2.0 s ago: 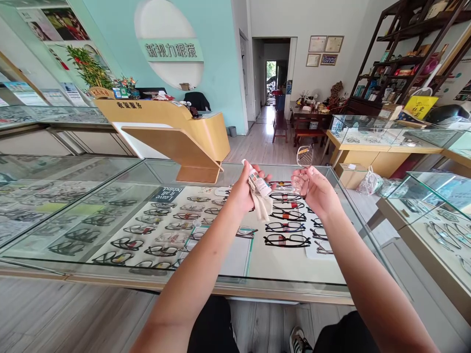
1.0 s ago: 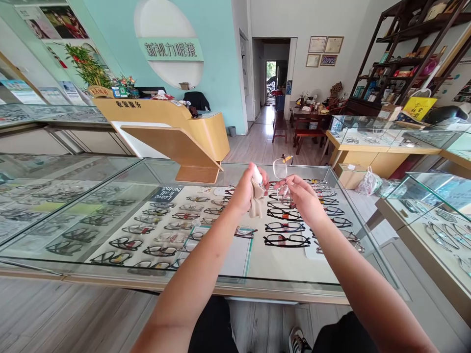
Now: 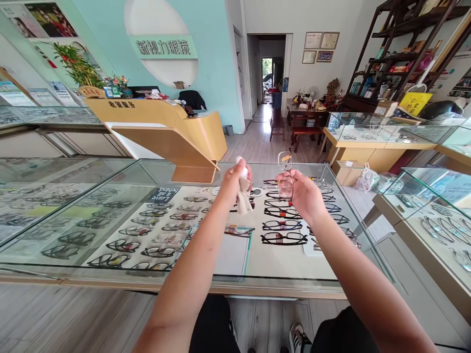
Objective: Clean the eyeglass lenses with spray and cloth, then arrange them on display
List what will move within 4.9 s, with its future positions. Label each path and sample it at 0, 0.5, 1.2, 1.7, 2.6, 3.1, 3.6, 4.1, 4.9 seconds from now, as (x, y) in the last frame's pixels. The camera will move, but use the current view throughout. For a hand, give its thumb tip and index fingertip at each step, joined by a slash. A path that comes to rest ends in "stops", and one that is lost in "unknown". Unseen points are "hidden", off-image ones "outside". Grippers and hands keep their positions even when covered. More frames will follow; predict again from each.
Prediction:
clear-rimmed eyeglasses with yellow tag: (286, 175) (288, 175) (288, 174) (288, 175) (274, 181) (292, 171) (292, 169) (291, 169) (277, 180)
small white spray bottle: (242, 168) (203, 169) (211, 178) (207, 177) (212, 182) stops
beige cleaning cloth: (244, 198) (213, 202) (214, 206) (212, 202) (257, 196) (269, 184) (271, 190) (269, 184) (254, 183)
left hand: (248, 163)/(247, 176) (211, 166)/(204, 168) (218, 182)/(211, 176) (215, 176)/(203, 166) (256, 164)/(258, 161) (267, 173)/(268, 171) (275, 181)/(269, 176) (269, 173)/(264, 177) (255, 166)/(253, 165)
right hand: (293, 171)/(289, 177) (296, 171)/(291, 175) (296, 172)/(292, 176) (296, 172)/(290, 176) (283, 184)/(278, 183) (305, 171)/(296, 169) (303, 172)/(297, 171) (301, 172)/(296, 172) (293, 177)/(283, 179)

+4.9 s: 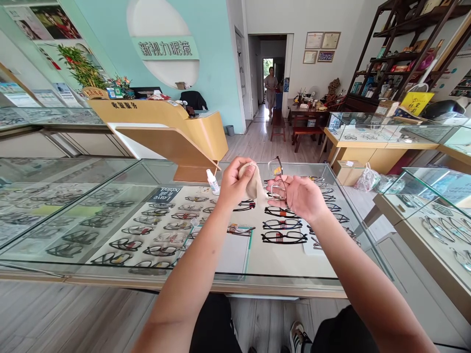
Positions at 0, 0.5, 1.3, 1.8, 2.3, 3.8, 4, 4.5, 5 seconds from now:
clear-rimmed eyeglasses with yellow tag: (277, 179) (276, 180) (286, 174) (286, 171) (286, 171) (286, 170) (286, 170) (284, 172) (287, 170)
beige cleaning cloth: (254, 182) (257, 184) (268, 190) (266, 190) (270, 191) (278, 203) (276, 200) (274, 192) (278, 190)
left hand: (255, 165)/(253, 165) (258, 169)/(257, 166) (262, 170)/(260, 173) (269, 170)/(261, 178) (274, 175)/(266, 181) (287, 188)/(279, 186) (285, 187)/(273, 179) (283, 186)/(265, 177) (284, 182)/(274, 192)
right hand: (292, 176)/(282, 179) (291, 178)/(280, 179) (295, 173)/(290, 173) (290, 173)/(287, 174) (289, 172)/(287, 176) (291, 173)/(289, 177) (290, 173)/(289, 177) (287, 175)/(285, 178) (290, 174)/(288, 175)

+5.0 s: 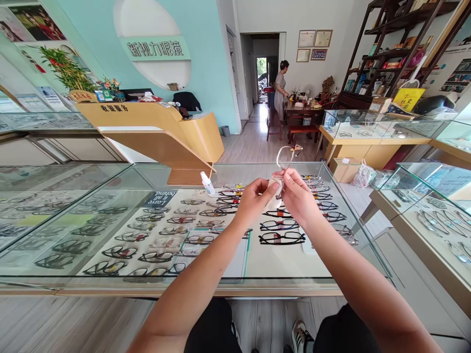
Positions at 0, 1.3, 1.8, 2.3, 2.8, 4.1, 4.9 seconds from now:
clear-rimmed eyeglasses with yellow tag: (282, 171) (280, 170) (279, 170) (272, 168) (277, 171) (277, 176) (278, 176)
beige cleaning cloth: (274, 191) (274, 192) (277, 192) (269, 183) (277, 189) (284, 201) (285, 202)
left hand: (279, 183)/(270, 192) (280, 185)/(274, 190) (283, 191)/(279, 185) (276, 182)/(275, 185) (279, 186)/(274, 186) (284, 194)/(281, 193) (282, 193)/(285, 180)

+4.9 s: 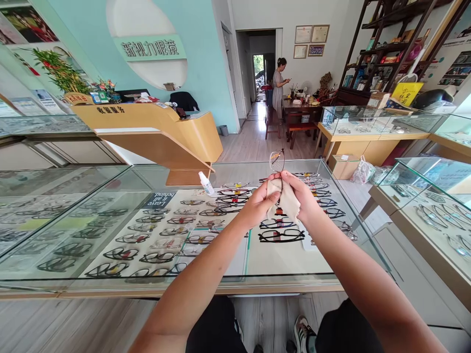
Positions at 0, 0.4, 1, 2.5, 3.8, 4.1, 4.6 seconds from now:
clear-rimmed eyeglasses with yellow tag: (276, 175) (276, 174) (274, 176) (269, 184) (269, 184) (268, 184) (262, 186)
beige cleaning cloth: (284, 200) (284, 198) (277, 205) (262, 179) (258, 184) (258, 181) (253, 185)
left hand: (281, 191)/(284, 178) (282, 189)/(285, 187) (269, 179)/(275, 184) (266, 180)/(265, 177) (256, 173)/(258, 182) (266, 184)/(265, 176) (263, 177)/(257, 184)
right hand: (281, 172)/(278, 177) (281, 172)/(278, 177) (276, 177)/(277, 182) (273, 183)/(272, 191) (271, 187)/(271, 191) (272, 188)/(271, 191) (263, 193)/(262, 199)

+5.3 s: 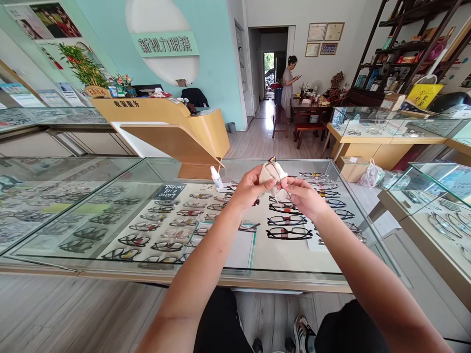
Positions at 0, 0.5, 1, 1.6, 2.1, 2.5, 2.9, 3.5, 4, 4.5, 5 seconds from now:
clear-rimmed eyeglasses with yellow tag: (277, 180) (275, 184) (281, 175) (315, 131) (312, 140) (304, 130) (277, 113) (283, 107) (284, 110) (287, 106) (290, 107)
beige cleaning cloth: (272, 176) (267, 179) (272, 180) (263, 136) (267, 156) (251, 152) (235, 143) (243, 143) stops
left hand: (278, 182)/(276, 172) (277, 176)/(272, 177) (259, 162)/(263, 174) (284, 142)/(273, 119) (306, 158)/(289, 104) (290, 145)/(258, 94) (270, 131)/(220, 99) (274, 126)/(232, 97) (277, 130)/(233, 85) (274, 124)/(241, 88) (274, 127)/(245, 88)
right hand: (282, 185)/(283, 189) (276, 190)/(276, 193) (288, 178)/(287, 182) (321, 130)/(321, 146) (321, 140)/(318, 164) (329, 131)/(326, 125) (311, 139)/(330, 93) (318, 130)/(330, 92) (311, 132)/(314, 103) (318, 129)/(334, 93) (322, 130)/(341, 84)

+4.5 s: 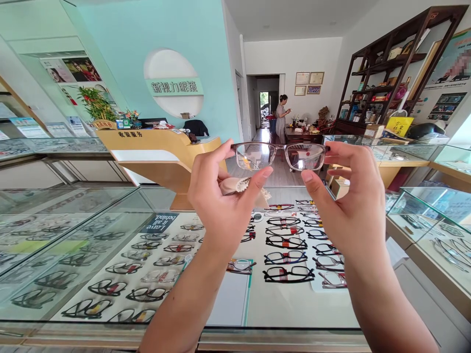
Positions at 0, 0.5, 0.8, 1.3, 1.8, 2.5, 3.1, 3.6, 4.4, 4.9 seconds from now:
beige cleaning cloth: (241, 187) (243, 186) (245, 186) (246, 187) (247, 188) (244, 191) (244, 188) (247, 186) (250, 189) (252, 195)
left hand: (270, 170)/(239, 142) (269, 171)/(242, 141) (272, 171)/(244, 145) (274, 172)/(247, 150) (273, 171)/(243, 148) (277, 178)/(235, 143) (273, 172)/(237, 141) (269, 167)/(237, 137) (274, 170)/(238, 141) (277, 176)/(231, 144)
right hand: (310, 174)/(321, 144) (314, 175)/(326, 140) (315, 174)/(327, 140) (314, 176)/(329, 144) (309, 176)/(319, 149) (303, 177)/(311, 153) (307, 177)/(321, 146) (301, 178)/(318, 142) (337, 154)/(326, 151) (328, 154)/(323, 157)

